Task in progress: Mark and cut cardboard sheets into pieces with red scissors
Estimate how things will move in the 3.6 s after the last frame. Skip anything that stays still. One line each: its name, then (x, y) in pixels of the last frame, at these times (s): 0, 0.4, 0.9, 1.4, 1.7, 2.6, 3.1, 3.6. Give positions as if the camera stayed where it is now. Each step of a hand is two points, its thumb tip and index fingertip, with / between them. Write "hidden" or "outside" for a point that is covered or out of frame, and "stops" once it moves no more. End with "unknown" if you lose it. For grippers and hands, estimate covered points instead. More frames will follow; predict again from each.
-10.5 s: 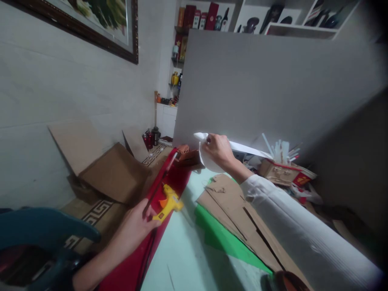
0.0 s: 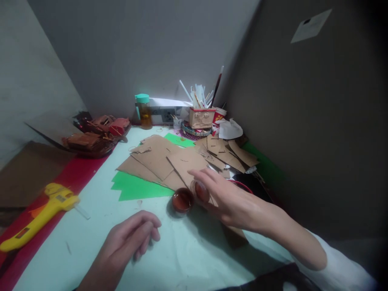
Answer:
round paint jar lid: (201, 192) (183, 196) (182, 200) stops
left hand: (152, 218)/(158, 228) (154, 219)/(159, 229) (160, 221)/(159, 219) (173, 215)/(169, 186) (178, 213)/(173, 183) (175, 216)/(174, 183) (178, 210)/(171, 186) (178, 211)/(174, 187)
right hand: (208, 201)/(187, 176) (201, 206)/(176, 192) (190, 210)/(184, 211) (185, 211)/(179, 207) (185, 213)/(177, 196) (175, 213)/(182, 196) (172, 205)/(185, 198) (177, 209)/(185, 199)

